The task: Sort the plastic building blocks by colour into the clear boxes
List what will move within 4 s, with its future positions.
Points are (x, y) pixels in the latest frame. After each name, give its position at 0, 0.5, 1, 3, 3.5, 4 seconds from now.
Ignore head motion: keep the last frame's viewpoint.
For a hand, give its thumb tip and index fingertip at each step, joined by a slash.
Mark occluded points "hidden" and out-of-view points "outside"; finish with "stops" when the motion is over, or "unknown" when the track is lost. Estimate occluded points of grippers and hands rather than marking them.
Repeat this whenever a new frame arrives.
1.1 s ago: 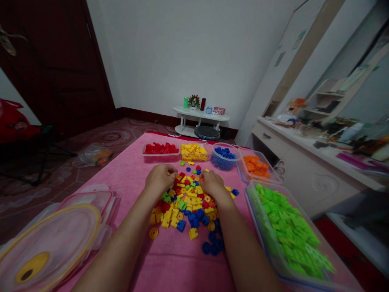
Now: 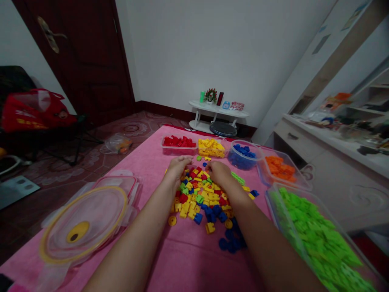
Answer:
handful of orange blocks: hidden hidden hidden (207, 183) (251, 168) hidden
left hand: (192, 162)/(194, 160) (193, 186)/(195, 183) (199, 182)/(199, 179) (201, 155)/(210, 157) (221, 161)/(228, 168) (207, 153)/(214, 159)
right hand: (211, 173)/(207, 171) (217, 187)/(211, 185) (213, 186)/(210, 184) (214, 166)/(205, 170) (255, 160)/(247, 159) unknown

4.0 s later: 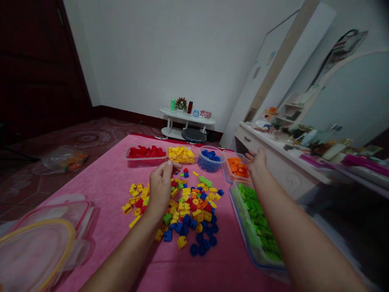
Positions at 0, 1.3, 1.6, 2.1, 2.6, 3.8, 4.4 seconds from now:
left hand: (171, 163)/(179, 167) (172, 173)/(169, 175) (175, 176)/(171, 178) (175, 176)/(173, 178) (177, 177)/(175, 179) (174, 199)/(182, 195) (175, 194)/(179, 190)

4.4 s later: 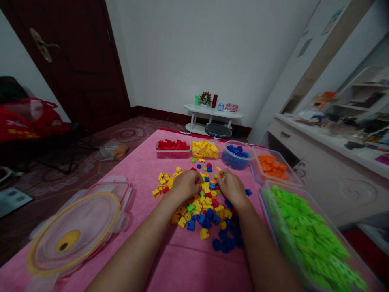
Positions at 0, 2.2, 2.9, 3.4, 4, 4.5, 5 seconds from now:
left hand: (199, 186)/(202, 183) (195, 156)/(196, 156) (185, 156)/(185, 156) (181, 176)/(183, 176) (181, 180)/(183, 176) (182, 179)/(184, 175) (185, 177)/(185, 174)
right hand: (219, 180)/(220, 174) (306, 133)/(277, 136) (230, 166)/(228, 166) (226, 190)/(222, 188) (209, 187)/(205, 187) (191, 201)/(192, 200) (196, 195)/(196, 193)

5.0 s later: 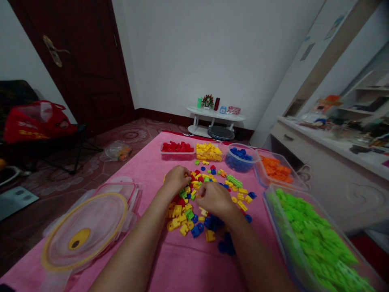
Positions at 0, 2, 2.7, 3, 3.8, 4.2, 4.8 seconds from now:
handful of orange blocks: hidden hidden (234, 170) (274, 157) hidden hidden hidden
red block: hidden hidden (191, 172) (190, 171) (181, 168) hidden hidden
left hand: (190, 178)/(189, 176) (188, 156)/(190, 158) (193, 165)/(195, 164) (193, 165)/(194, 163) (181, 161)/(181, 160) (161, 128)/(169, 131) (198, 174)/(202, 172)
right hand: (202, 197)/(201, 195) (202, 156)/(202, 163) (248, 161)/(235, 162) (287, 151)/(273, 148) (257, 158)/(242, 155) (268, 166)/(251, 163) (227, 192)/(221, 186)

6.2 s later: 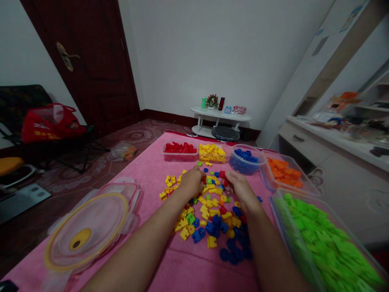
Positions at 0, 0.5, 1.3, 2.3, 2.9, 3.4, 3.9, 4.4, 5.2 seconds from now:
handful of red blocks: (224, 178) (225, 178) (228, 181) (203, 179) hidden hidden hidden hidden hidden
handful of red blocks: hidden hidden hidden hidden hidden hidden (246, 219) (232, 203) (211, 178)
left hand: (202, 182)/(205, 182) (204, 180)/(207, 179) (199, 179)/(206, 178) (199, 169)/(203, 167) (194, 152)/(195, 151) (191, 193)/(195, 192) (176, 185)/(178, 185) (190, 194)/(192, 189) (208, 184)/(206, 186)
right hand: (225, 173)/(224, 179) (228, 171)/(222, 173) (231, 172)/(226, 172) (242, 168)/(223, 164) (230, 172)/(227, 177) (222, 213)/(218, 201) (252, 215)/(248, 211) (245, 221)/(246, 218) (215, 180)/(220, 176)

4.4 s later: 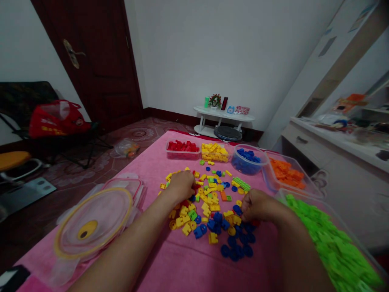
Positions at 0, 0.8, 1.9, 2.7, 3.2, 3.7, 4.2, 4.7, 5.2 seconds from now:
handful of red blocks: (234, 201) (214, 176) (182, 149) hidden hidden hidden hidden hidden hidden
handful of red blocks: hidden hidden hidden (184, 203) (185, 202) (193, 188) (209, 190) (208, 187) (215, 182)
left hand: (193, 192)/(194, 187) (211, 182)/(209, 184) (178, 143)/(183, 143) (187, 173)/(189, 171) (176, 198)/(179, 192) (170, 189)/(177, 183) (174, 196)/(179, 197) (205, 187)/(212, 182) (202, 175)/(209, 177)
right hand: (247, 220)/(247, 217) (218, 178)/(222, 175) (226, 168)/(225, 169) (196, 198)/(186, 197) (190, 202)/(184, 199) (197, 185)/(194, 187) (206, 178)/(201, 180) (215, 171)/(203, 180) (225, 169)/(212, 172)

